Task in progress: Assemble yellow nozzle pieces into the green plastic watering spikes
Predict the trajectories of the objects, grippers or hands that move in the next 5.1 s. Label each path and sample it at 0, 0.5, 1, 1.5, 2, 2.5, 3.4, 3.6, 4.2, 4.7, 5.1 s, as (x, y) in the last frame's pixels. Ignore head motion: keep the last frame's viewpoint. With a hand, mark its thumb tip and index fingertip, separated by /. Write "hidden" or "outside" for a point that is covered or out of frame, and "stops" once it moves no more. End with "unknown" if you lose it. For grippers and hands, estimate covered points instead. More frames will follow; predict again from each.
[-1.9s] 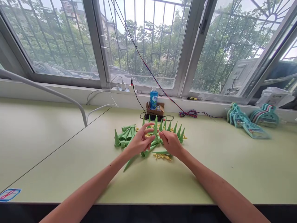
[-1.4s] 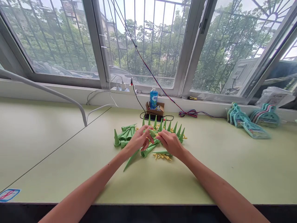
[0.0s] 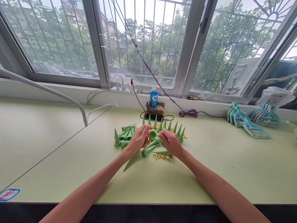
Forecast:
green plastic watering spike: (153, 135) (155, 133) (157, 130) (154, 136) (156, 135) (154, 135) (156, 129) (158, 131) (154, 138) (156, 132) (154, 140)
left hand: (150, 126)/(153, 130) (156, 134)/(155, 129) (156, 135)/(155, 128) (154, 131)/(155, 132) (157, 139)/(155, 129) (151, 127)/(155, 131) (157, 136)/(153, 126) (153, 129)/(152, 128) (156, 134)/(156, 131) (157, 136)/(155, 129) (155, 131)/(156, 133)
right hand: (159, 134)/(159, 139) (160, 135)/(162, 142) (161, 131)/(163, 140) (160, 135)/(159, 140) (161, 133)/(164, 142) (161, 135)/(161, 140) (161, 132)/(165, 141) (163, 131)/(166, 139) (160, 135)/(163, 142) (162, 131)/(163, 140) (160, 136)/(160, 141)

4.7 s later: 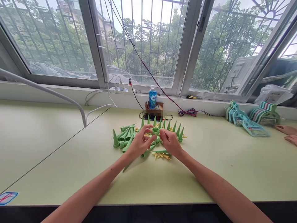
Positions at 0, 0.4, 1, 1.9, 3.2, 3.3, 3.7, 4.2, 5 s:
green plastic watering spike: (155, 132) (153, 139) (154, 136) (155, 131) stops
yellow nozzle piece: (159, 133) (157, 136) (158, 137) (157, 137) (159, 137) (159, 137) (158, 137) (158, 138) (156, 141)
left hand: (156, 136)/(154, 129) (154, 131)/(155, 133) (156, 141)/(156, 131) (156, 136)/(154, 138) (158, 138)/(156, 139) (159, 138)/(156, 137) (158, 136)/(155, 137) (155, 133)/(155, 140) (154, 134)/(154, 145)
right hand: (161, 130)/(162, 140) (159, 136)/(159, 141) (158, 133)/(164, 143) (158, 133)/(162, 143) (159, 133)/(163, 143) (159, 133)/(164, 142) (159, 134)/(164, 143) (155, 138)/(163, 143) (153, 140)/(159, 145)

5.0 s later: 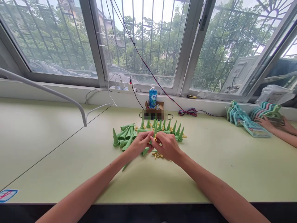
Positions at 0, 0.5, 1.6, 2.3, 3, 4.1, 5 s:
left hand: (154, 133)/(154, 144) (154, 133)/(154, 144) (154, 133)/(154, 144) (154, 132)/(153, 143) (154, 131)/(154, 142) (148, 136)/(149, 135) (146, 132)/(151, 129)
right hand: (153, 139)/(159, 144) (153, 139)/(158, 144) (153, 139)/(158, 144) (151, 139)/(158, 143) (151, 139)/(158, 143) (163, 129)/(169, 137) (164, 129)/(167, 136)

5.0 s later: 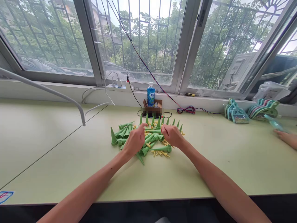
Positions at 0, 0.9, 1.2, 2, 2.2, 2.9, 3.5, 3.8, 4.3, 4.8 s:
left hand: (144, 130)/(149, 127) (149, 131)/(150, 131) (149, 132)/(150, 132) (149, 132)/(150, 133) (149, 132)/(150, 133) (150, 138)/(149, 138) (149, 134)/(150, 131) (147, 128)/(146, 127) stops
right hand: (163, 128)/(165, 134) (162, 131)/(164, 134) (165, 131)/(167, 135) (169, 137)/(167, 139) (168, 136)/(169, 139) (163, 132)/(164, 135) (161, 132)/(162, 135) (158, 132)/(156, 134) (156, 133)/(153, 133) (155, 134)/(152, 134)

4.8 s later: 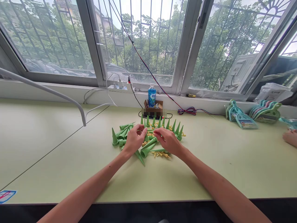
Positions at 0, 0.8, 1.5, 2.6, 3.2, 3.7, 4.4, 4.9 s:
right hand: (156, 135)/(153, 135) (154, 137)/(151, 136) (154, 136)/(152, 137) (153, 138)/(154, 141) (153, 139)/(153, 139) (154, 137)/(158, 143) (153, 138)/(158, 144) (153, 139)/(155, 142)

